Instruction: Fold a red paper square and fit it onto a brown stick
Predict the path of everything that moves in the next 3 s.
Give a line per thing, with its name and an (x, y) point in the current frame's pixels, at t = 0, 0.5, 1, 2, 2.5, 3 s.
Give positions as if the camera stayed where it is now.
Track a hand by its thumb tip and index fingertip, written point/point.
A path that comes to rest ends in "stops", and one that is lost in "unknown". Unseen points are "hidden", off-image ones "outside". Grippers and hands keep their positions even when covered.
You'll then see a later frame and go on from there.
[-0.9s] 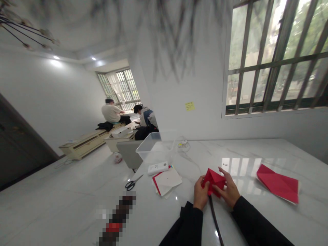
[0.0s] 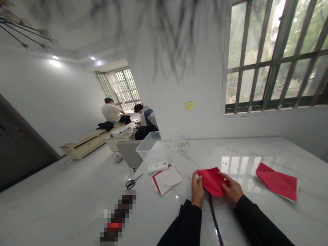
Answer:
red paper square: (213, 182) (217, 179) (214, 177) (168, 163) (174, 178) (169, 182)
left hand: (201, 174)/(199, 170) (211, 182)/(202, 168) (204, 177)/(200, 170) (172, 169)/(174, 158) (174, 183)/(174, 176) (128, 228)/(117, 219)
right hand: (224, 185)/(218, 174) (227, 178)/(225, 172) (225, 173)/(223, 171) outside outside (245, 197)/(243, 200)

